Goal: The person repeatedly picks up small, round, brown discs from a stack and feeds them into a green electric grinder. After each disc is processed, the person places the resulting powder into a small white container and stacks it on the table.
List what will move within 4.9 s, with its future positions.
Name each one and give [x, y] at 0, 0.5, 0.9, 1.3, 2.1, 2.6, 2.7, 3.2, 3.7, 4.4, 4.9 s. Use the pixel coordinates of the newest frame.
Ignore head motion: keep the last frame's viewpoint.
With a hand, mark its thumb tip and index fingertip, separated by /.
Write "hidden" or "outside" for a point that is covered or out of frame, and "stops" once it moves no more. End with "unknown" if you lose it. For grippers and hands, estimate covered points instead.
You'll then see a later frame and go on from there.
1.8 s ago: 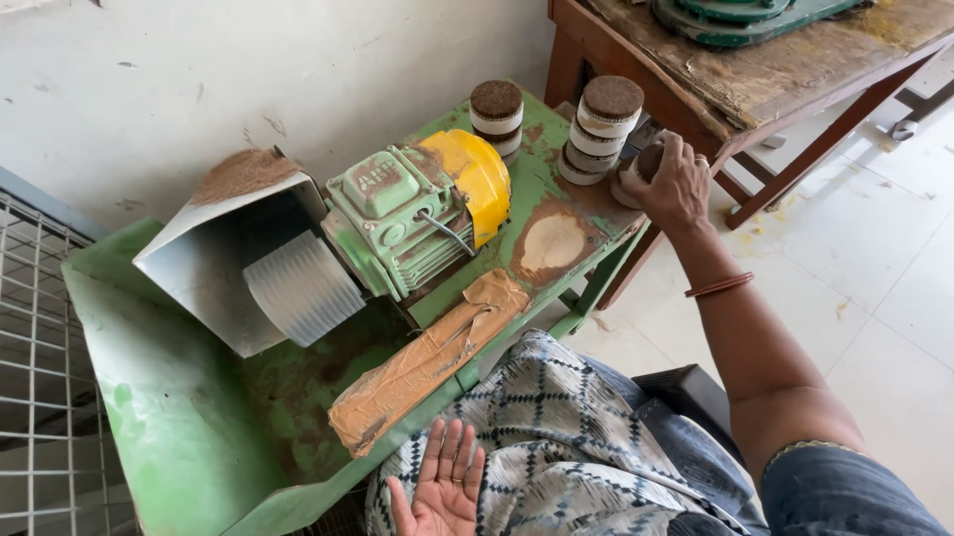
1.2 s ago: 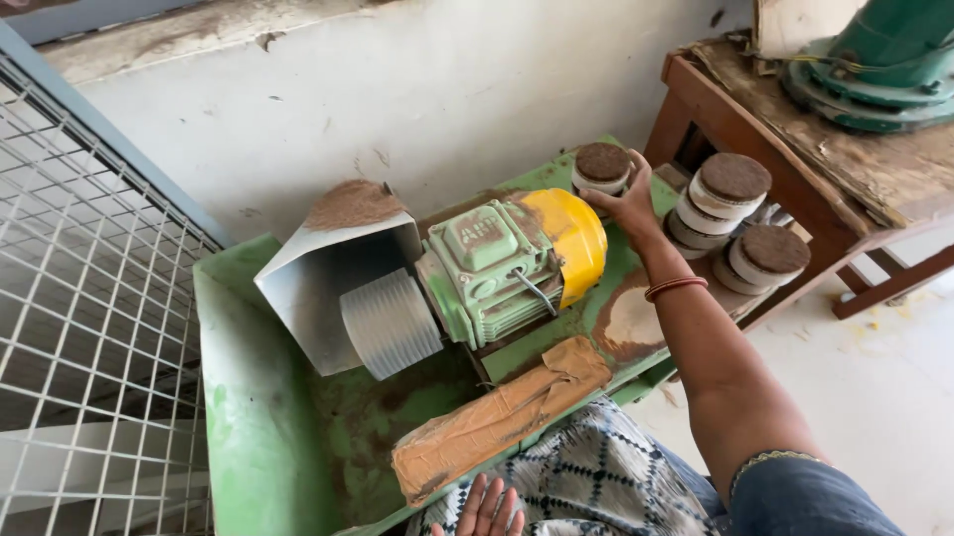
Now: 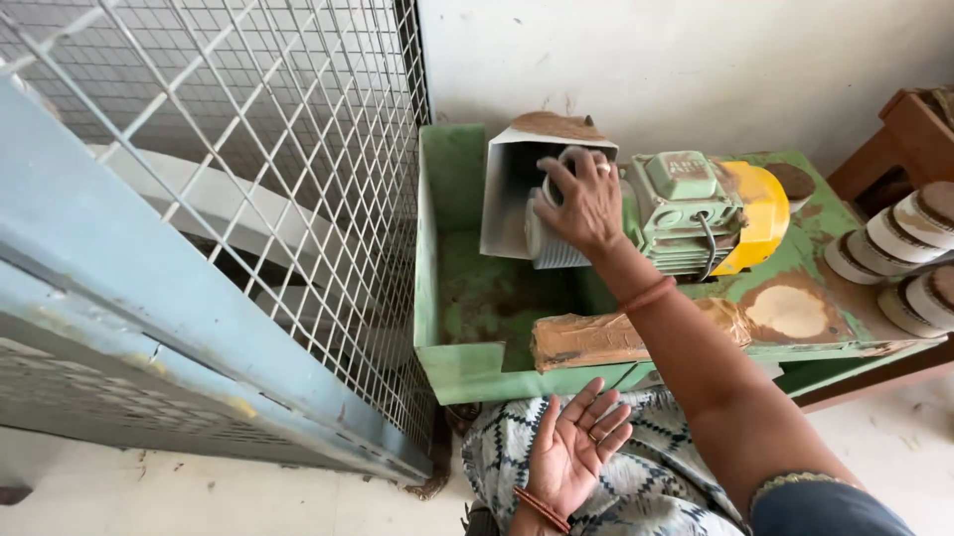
brown disc in white ring holder: [569, 182] [566, 228] [567, 239] [559, 175] [569, 205] [555, 180] [553, 195] [569, 182] [576, 197] [573, 188] [556, 251]
right hand: [537, 197]/[541, 164] [538, 238]/[541, 210] [540, 242]/[539, 211] [533, 188]/[537, 155] [546, 212]/[550, 180] [527, 184]/[531, 152] [522, 207]/[526, 171] [541, 188]/[545, 157] [547, 206]/[552, 173] [543, 191]/[549, 158] [529, 266]/[525, 230]

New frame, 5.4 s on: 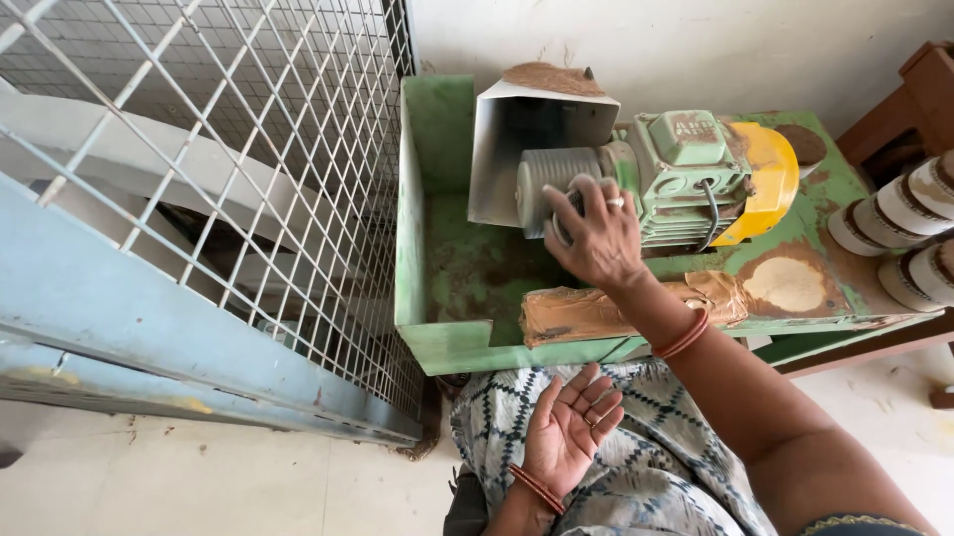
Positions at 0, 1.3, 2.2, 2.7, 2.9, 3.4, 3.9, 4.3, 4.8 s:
brown disc in white ring holder: [575, 219] [564, 209] [568, 151] [583, 155] [541, 176] [549, 146] [570, 187] [576, 207] [591, 164]
right hand: [550, 225]/[549, 187] [538, 230]/[533, 189] [538, 159]/[542, 120] [549, 167]/[557, 126] [506, 185]/[509, 146] [517, 155]/[520, 115] [540, 192]/[543, 156] [546, 219]/[547, 182] [560, 171]/[566, 136]

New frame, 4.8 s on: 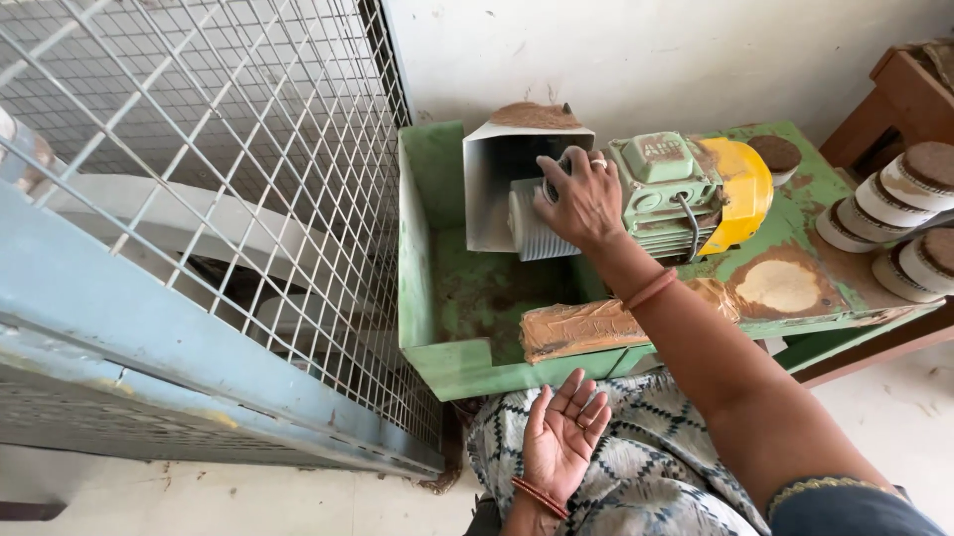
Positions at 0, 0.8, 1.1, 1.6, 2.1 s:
brown disc in white ring holder: [568, 183] [546, 242] [552, 179] [581, 351] [591, 399]
right hand: [540, 192]/[542, 160] [524, 249]/[517, 216] [521, 185]/[524, 152] [586, 324]/[557, 293] [586, 432]/[574, 372]

